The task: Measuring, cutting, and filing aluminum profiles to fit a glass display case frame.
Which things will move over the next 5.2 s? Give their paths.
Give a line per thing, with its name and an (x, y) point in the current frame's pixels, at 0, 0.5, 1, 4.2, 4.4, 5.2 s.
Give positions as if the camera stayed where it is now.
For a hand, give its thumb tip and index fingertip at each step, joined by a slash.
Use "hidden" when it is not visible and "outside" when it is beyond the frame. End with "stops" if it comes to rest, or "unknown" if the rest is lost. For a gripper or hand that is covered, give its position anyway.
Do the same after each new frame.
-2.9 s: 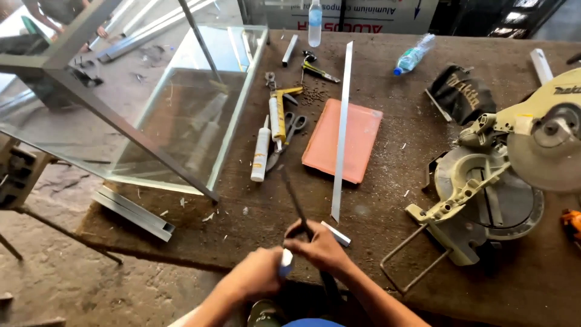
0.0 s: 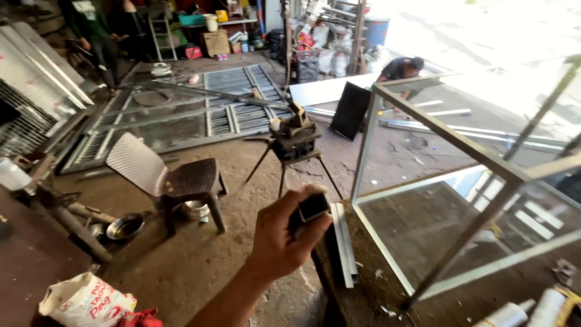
square aluminum tube with mitered end: (313, 209) (370, 244) (388, 260) (322, 295) outside outside
flat metal hand file: hidden outside outside (420, 316) (389, 266) (378, 257)
left hand: (327, 217)/(324, 196) (385, 249)/(378, 219) (411, 274)/(399, 238) (322, 236)/(336, 222) (356, 275)/(365, 260) (379, 294)/(391, 280)

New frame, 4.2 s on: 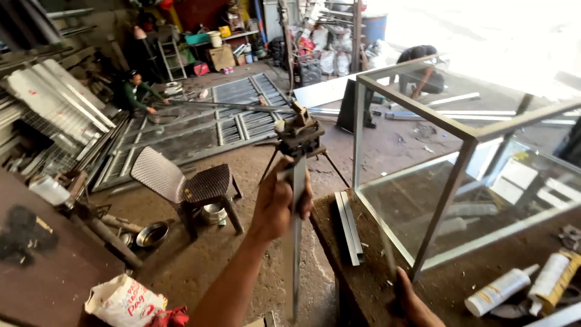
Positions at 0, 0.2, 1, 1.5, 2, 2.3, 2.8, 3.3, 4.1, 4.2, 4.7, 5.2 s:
square aluminum tube with mitered end: (295, 232) (319, 260) (353, 275) (343, 277) (324, 239) (332, 227) (343, 228) (335, 239) (235, 253) (241, 253) (247, 246) (385, 237)
flat metal hand file: (391, 259) (348, 209) (345, 208) (330, 208) (366, 215) (352, 220) (360, 206) (342, 217) (383, 257) (375, 246) (397, 282) (401, 198)
left hand: (289, 185)/(305, 180) (314, 210)/(327, 204) (339, 228)/(356, 224) (322, 215)/(333, 209) (357, 223)/(331, 208) (342, 223)/(334, 197) (353, 236)/(349, 210) (346, 240)/(346, 215) (339, 255)/(336, 253) (354, 256)/(343, 263) (348, 259)/(339, 251) (392, 250)/(386, 230)
right hand: (386, 318)/(388, 271) (365, 287)/(365, 242) (365, 282)/(364, 244) (369, 273)/(356, 235) (387, 295)/(387, 248) (377, 299)/(373, 254) (373, 279)/(374, 235) (363, 280)/(362, 241) outside/(403, 280) (416, 312)/(393, 266) (437, 324)/(409, 287) (403, 266)/(407, 224)

